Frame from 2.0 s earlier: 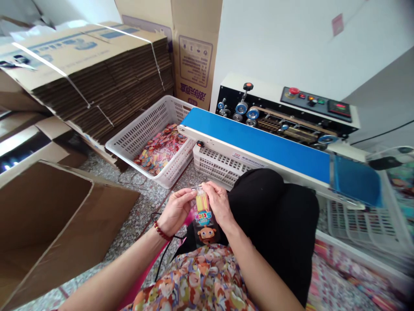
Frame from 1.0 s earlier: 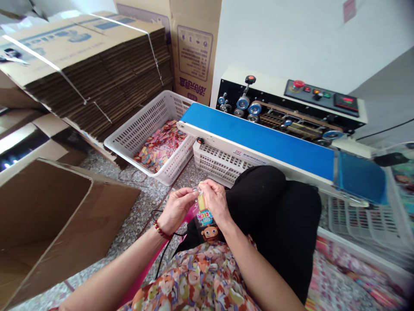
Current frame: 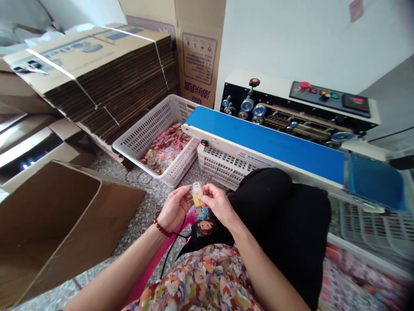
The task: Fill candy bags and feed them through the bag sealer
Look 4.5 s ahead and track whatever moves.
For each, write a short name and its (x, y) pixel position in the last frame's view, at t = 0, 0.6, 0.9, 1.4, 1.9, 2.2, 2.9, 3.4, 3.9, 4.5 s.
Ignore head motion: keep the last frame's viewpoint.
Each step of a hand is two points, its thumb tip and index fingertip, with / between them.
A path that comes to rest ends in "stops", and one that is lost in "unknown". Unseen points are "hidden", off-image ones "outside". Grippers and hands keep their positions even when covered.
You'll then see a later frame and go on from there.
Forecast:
candy bag with yellow sticks and blue cartoon label: (202, 212) (204, 215) (204, 216) (196, 203) (199, 203) (198, 202) (207, 197) (207, 211) (213, 213) (219, 212)
left hand: (190, 187)/(192, 189) (192, 187)/(193, 186) (190, 185)/(189, 185) (189, 188)/(190, 183) (193, 190)/(195, 184) (194, 191)/(195, 187) (189, 185)/(191, 179) (210, 193)/(215, 178) (217, 190)/(224, 176) (221, 191)/(220, 189)
right hand: (198, 196)/(199, 194) (197, 199)/(197, 197) (197, 200)/(197, 198) (204, 189)/(205, 189) (209, 184)/(208, 188) (207, 187)/(205, 189) (214, 192)/(215, 191) (212, 204)/(211, 197) (221, 208)/(219, 200) (227, 207)/(224, 199)

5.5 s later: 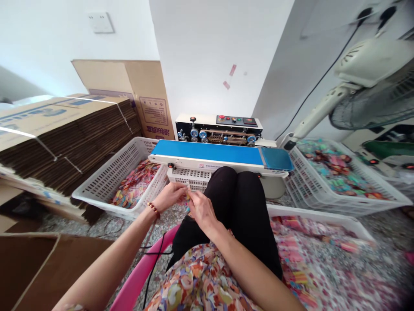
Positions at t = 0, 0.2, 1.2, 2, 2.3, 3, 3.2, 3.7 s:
candy bag with yellow sticks and blue cartoon label: (188, 203) (189, 201) (181, 190) (167, 188) (175, 196) (174, 198) (177, 194) (171, 189)
left hand: (189, 191)/(189, 195) (186, 191)/(186, 188) (179, 179)/(178, 180) (166, 179)/(166, 177) (174, 185)/(174, 185) (174, 184)/(176, 191) (167, 184)/(179, 188) (166, 194)/(168, 193)
right hand: (191, 200)/(184, 192) (193, 196)/(185, 189) (187, 196)/(187, 197) (216, 177)/(199, 174) (184, 197)/(185, 190) (170, 208)/(174, 212) (173, 204)/(176, 207) (173, 199)/(172, 200)

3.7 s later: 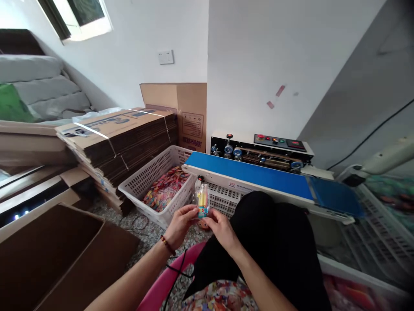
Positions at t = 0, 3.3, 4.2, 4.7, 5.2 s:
left hand: (199, 210)/(200, 209) (270, 199)/(273, 192) (306, 211)/(311, 205) (325, 222)/(329, 217) outside/(410, 268)
right hand: (204, 217)/(202, 217) outside outside outside outside

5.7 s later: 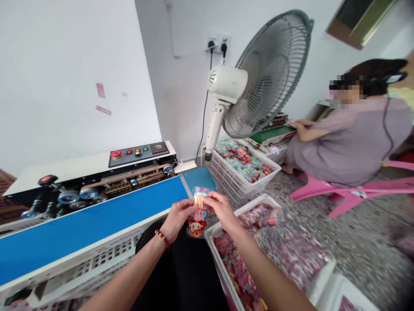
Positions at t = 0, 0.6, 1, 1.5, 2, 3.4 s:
candy bag with yellow sticks, pink label and red-haired girl: (199, 213) (181, 180) (176, 183) (139, 196) (83, 220) (59, 282)
left hand: (201, 205)/(201, 206) (178, 178)/(176, 180) (172, 180)/(170, 183) (134, 194)/(133, 197) (77, 216)/(75, 220) (51, 248)/(61, 253)
right hand: (203, 197)/(205, 201) (182, 177)/(184, 177) (175, 178)/(178, 177) (140, 191)/(144, 190) (86, 213)/(89, 211) (65, 238)/(76, 243)

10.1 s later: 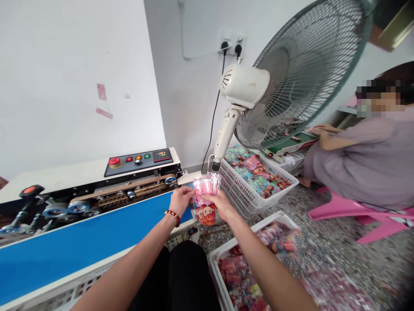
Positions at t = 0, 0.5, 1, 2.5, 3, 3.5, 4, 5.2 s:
bunch of pink candy bags: (207, 200) (209, 197) (208, 196) (200, 195) (193, 194) (197, 192) (197, 194) (190, 198)
pink candy bag with red-haired girl: hidden (195, 196) (178, 198) outside hidden hidden hidden hidden
candy bag with yellow sticks, pink label and red-haired girl: hidden hidden hidden (163, 201) (106, 224) (106, 224) (106, 224) hidden
pink candy bag with red-haired girl: hidden hidden hidden hidden hidden hidden (172, 201) outside
left hand: (196, 191)/(194, 194) (189, 187)/(188, 191) (171, 189)/(171, 194) (154, 197)/(155, 201) (183, 191)/(184, 194) (185, 190)/(187, 191) (161, 195)/(160, 198) (148, 196)/(145, 198)
right hand: (201, 196)/(202, 190) (203, 191)/(203, 187) (203, 191)/(203, 188) (193, 191)/(194, 187) (187, 190)/(188, 187) (191, 189)/(192, 186) (189, 192)/(192, 189) (184, 195)/(186, 193)

